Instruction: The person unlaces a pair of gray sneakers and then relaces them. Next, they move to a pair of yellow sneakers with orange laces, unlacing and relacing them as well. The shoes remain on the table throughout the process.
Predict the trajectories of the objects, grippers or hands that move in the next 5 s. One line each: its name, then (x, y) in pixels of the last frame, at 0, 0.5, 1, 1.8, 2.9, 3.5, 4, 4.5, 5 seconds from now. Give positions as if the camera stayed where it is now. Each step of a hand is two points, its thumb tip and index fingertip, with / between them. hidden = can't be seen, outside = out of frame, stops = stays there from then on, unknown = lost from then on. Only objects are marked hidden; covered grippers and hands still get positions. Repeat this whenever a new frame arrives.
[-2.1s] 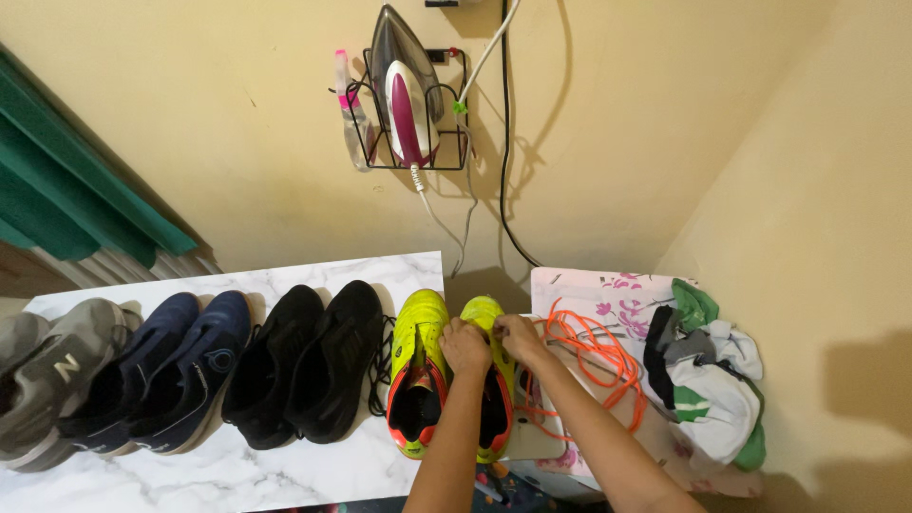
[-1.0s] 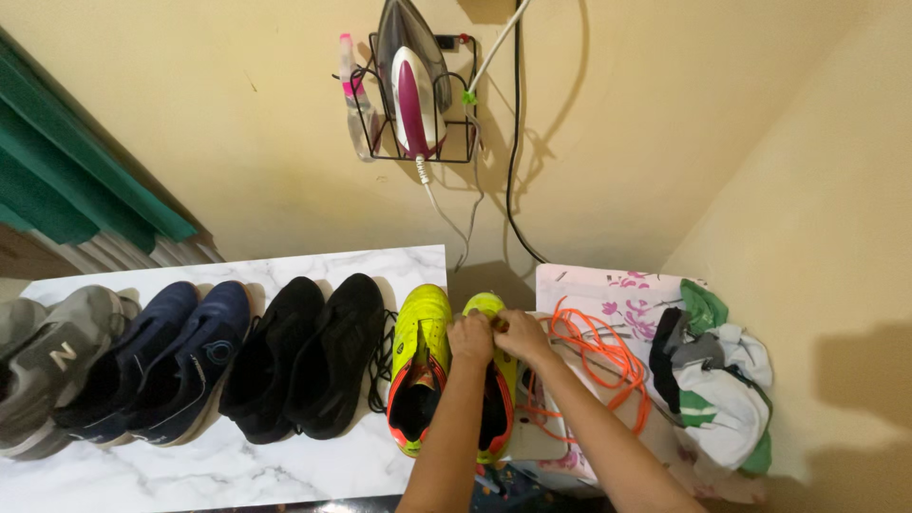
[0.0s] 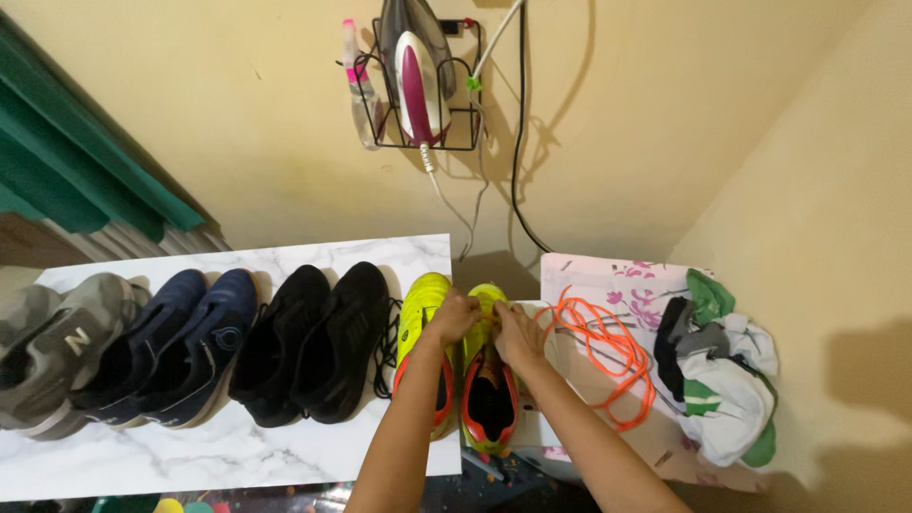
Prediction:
neon yellow sneaker: (487, 370) (481, 373) (486, 376) (484, 374) (492, 378) (519, 383) stops
orange shoelace: (550, 328) (540, 324) (458, 290) (536, 362) (446, 302) (456, 314) (487, 320) (513, 319) (504, 291)
orange shoelace: (608, 351) (608, 351) (608, 351) (608, 351) (608, 351) (583, 349) (565, 330) (554, 325) (588, 263)
left hand: (480, 314)/(478, 311) (464, 297)/(478, 304) (429, 232)/(444, 241) (475, 322)/(475, 313) (494, 334)/(492, 313) (519, 266)/(520, 267) (563, 304)/(558, 302) (497, 255)/(504, 263) (471, 285)/(453, 284)
right hand: (501, 327)/(498, 306) (493, 319)/(492, 306) (484, 323)/(490, 310) (497, 330)/(493, 302) (522, 337)/(520, 318) (534, 265)/(534, 257) (543, 255)/(545, 251) (565, 346)/(562, 319) (631, 241)/(628, 238)

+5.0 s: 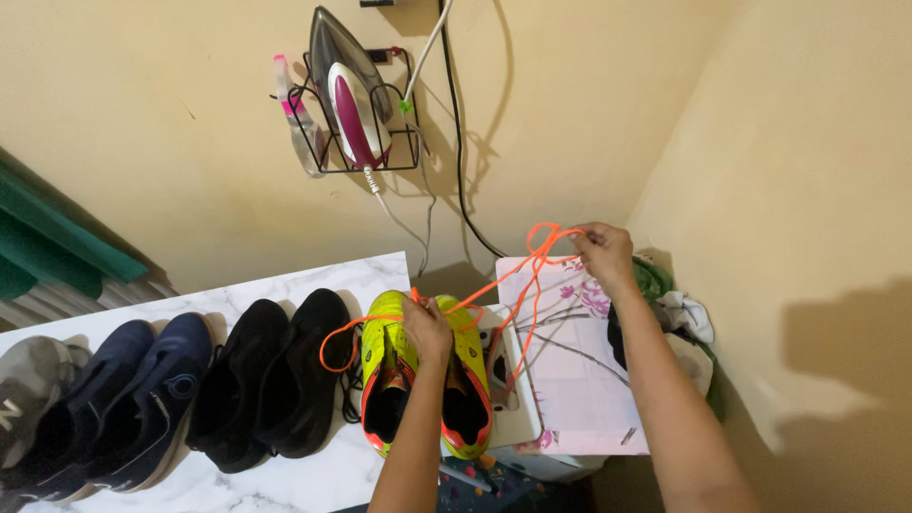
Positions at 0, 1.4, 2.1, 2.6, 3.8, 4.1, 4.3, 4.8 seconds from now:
orange shoelace: (466, 301) (482, 289) (449, 330) (443, 331) (454, 327) (458, 325) (458, 325) (434, 328)
orange shoelace: (540, 264) (544, 261) (587, 237) (553, 298) (597, 290) (564, 308) (587, 297) (556, 294)
left hand: (434, 299)/(417, 301) (491, 227)/(500, 242) (532, 318)/(525, 318) (564, 224)/(570, 242) (554, 306)/(551, 318) (550, 265)/(539, 266) (585, 326)/(572, 294) (528, 262)/(532, 274)
right hand: (576, 238)/(573, 236) (560, 255)/(568, 249) (610, 212)/(599, 218) (572, 273)/(577, 258) (657, 210)/(646, 226) (572, 271)/(578, 273) (582, 224)/(584, 240) (594, 258)/(605, 266)

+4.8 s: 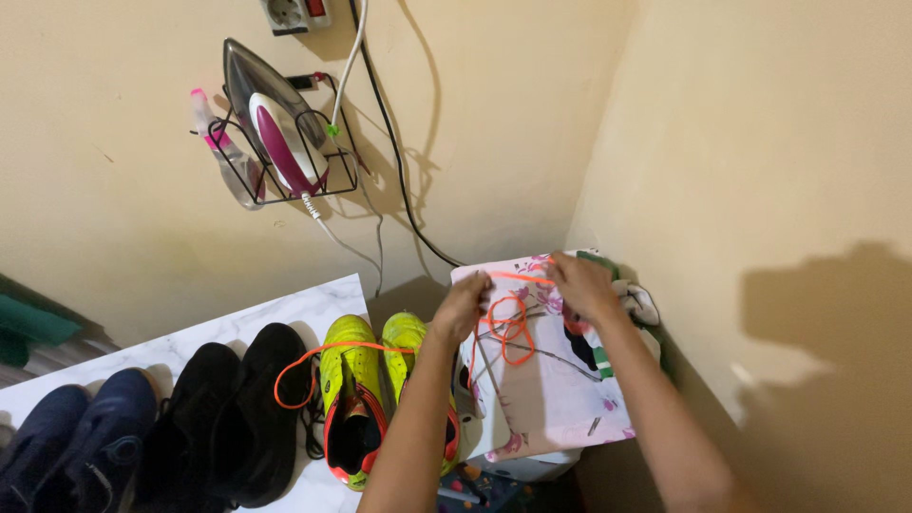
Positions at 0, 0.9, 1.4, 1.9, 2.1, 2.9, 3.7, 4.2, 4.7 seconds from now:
orange shoelace: (399, 349) (427, 341) (424, 346) (409, 349) (412, 348) (420, 329) (411, 348) (401, 351) (386, 333)
orange shoelace: (513, 302) (540, 295) (526, 320) (508, 327) (505, 330) (488, 343) stops
left hand: (485, 274)/(490, 285) (513, 346)/(513, 320) (466, 291)/(464, 286) (447, 315)/(444, 308) (453, 309)/(453, 301) (409, 333)/(410, 338) (363, 359)/(335, 353) (337, 359)/(320, 354) (382, 339)/(370, 325)
right hand: (546, 264)/(558, 271) (560, 283)/(560, 275) (525, 326)/(526, 321) (517, 340)/(530, 324) (514, 328)/(517, 315) (437, 270)/(442, 278) (467, 354)/(459, 344) (419, 350)/(415, 328) (372, 324)/(369, 314)

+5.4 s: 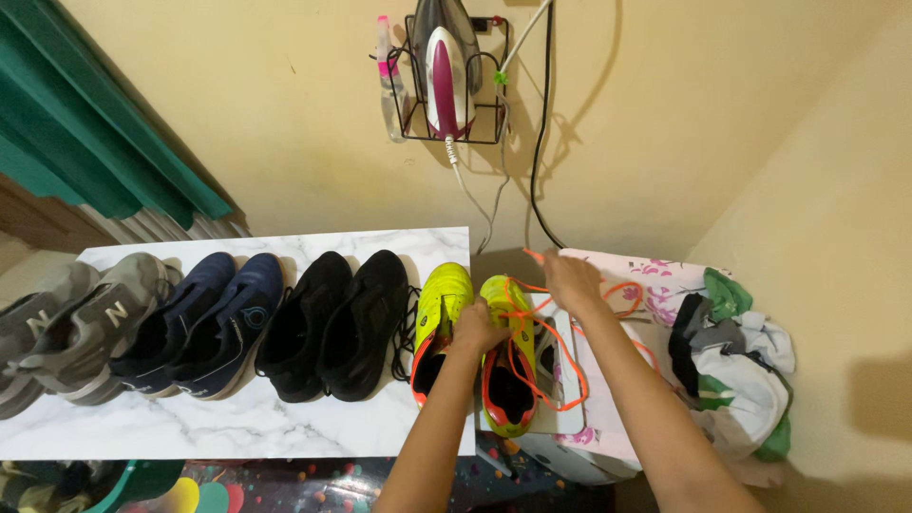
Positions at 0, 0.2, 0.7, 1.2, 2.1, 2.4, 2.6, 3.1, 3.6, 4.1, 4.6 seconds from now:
orange shoelace: (530, 315) (519, 345) (512, 354) (515, 358) (513, 360) stops
left hand: (508, 332)/(484, 307) (508, 327)/(489, 315) (489, 319)/(483, 317) (490, 316)/(479, 311) (498, 329)/(483, 310) (494, 321)/(482, 311) (490, 322)/(481, 313) (488, 317)/(481, 311) (486, 314)/(482, 311) (486, 312)/(483, 307) (488, 303)/(485, 303)
right hand: (547, 264)/(552, 265) (505, 300)/(503, 302) (504, 316)/(506, 313) (504, 321)/(503, 319) (502, 321)/(504, 315) (497, 318)/(499, 314) (497, 320)/(500, 316) (495, 319)/(502, 320) (498, 319)/(496, 316) (502, 320)/(501, 317) (500, 319)/(502, 304)

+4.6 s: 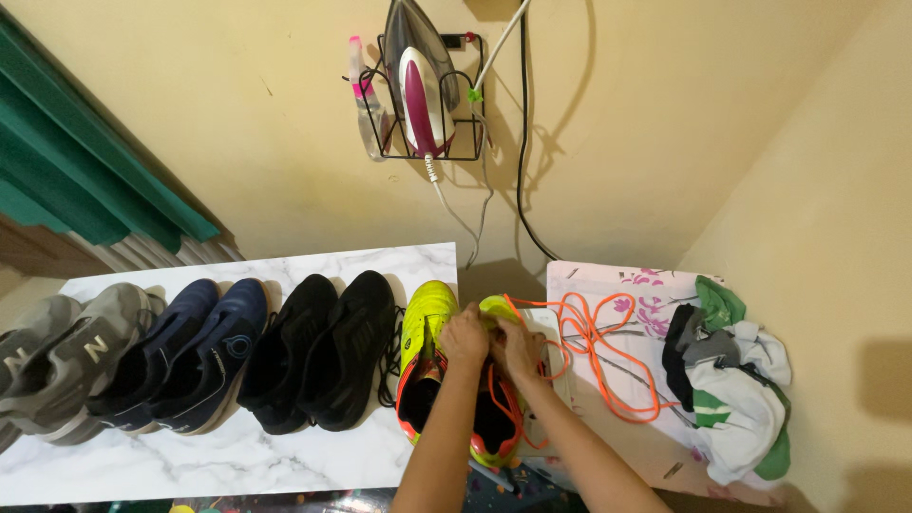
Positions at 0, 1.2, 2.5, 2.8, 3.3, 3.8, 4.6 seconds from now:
orange shoelace: (500, 373) (474, 305) (490, 333) (494, 329) (492, 274) (494, 278) (503, 298)
left hand: (477, 316)/(474, 316) (502, 346)/(481, 328) (464, 297)/(459, 300) (475, 296)/(478, 304) (504, 276)/(503, 268) (520, 297)/(495, 239) (480, 286)/(455, 264)
right hand: (490, 332)/(491, 317) (467, 282)/(471, 280) (504, 348)/(517, 338) (518, 340)/(519, 321) (506, 266)/(504, 252) (496, 255)/(498, 242) (513, 255)/(505, 240)

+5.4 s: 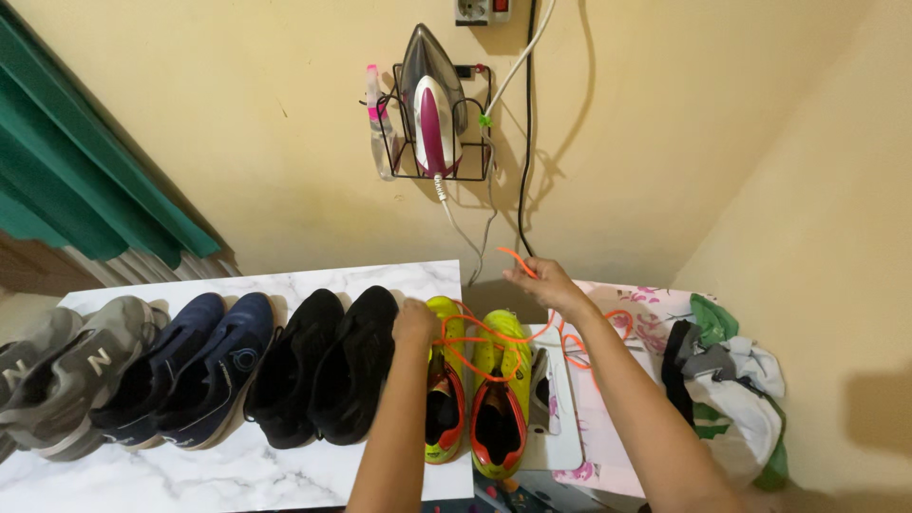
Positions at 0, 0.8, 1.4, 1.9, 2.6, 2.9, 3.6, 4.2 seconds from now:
orange shoelace: (499, 333) (501, 321) (493, 324) (502, 344) (495, 337) (500, 343) (486, 308) (526, 278)
left hand: (437, 313)/(416, 304) (478, 283)/(486, 270) (476, 271)/(490, 273) (471, 274)/(485, 277) (496, 287)/(505, 284) (501, 291)/(505, 289) (477, 254)/(488, 256) (517, 290)/(525, 301)
right hand: (512, 273)/(520, 286) (507, 278)/(498, 287) (493, 309)/(501, 323) (533, 291)/(525, 299) (501, 295)/(500, 290) (502, 278)/(503, 281) (490, 287)/(477, 279) (540, 208)/(531, 222)

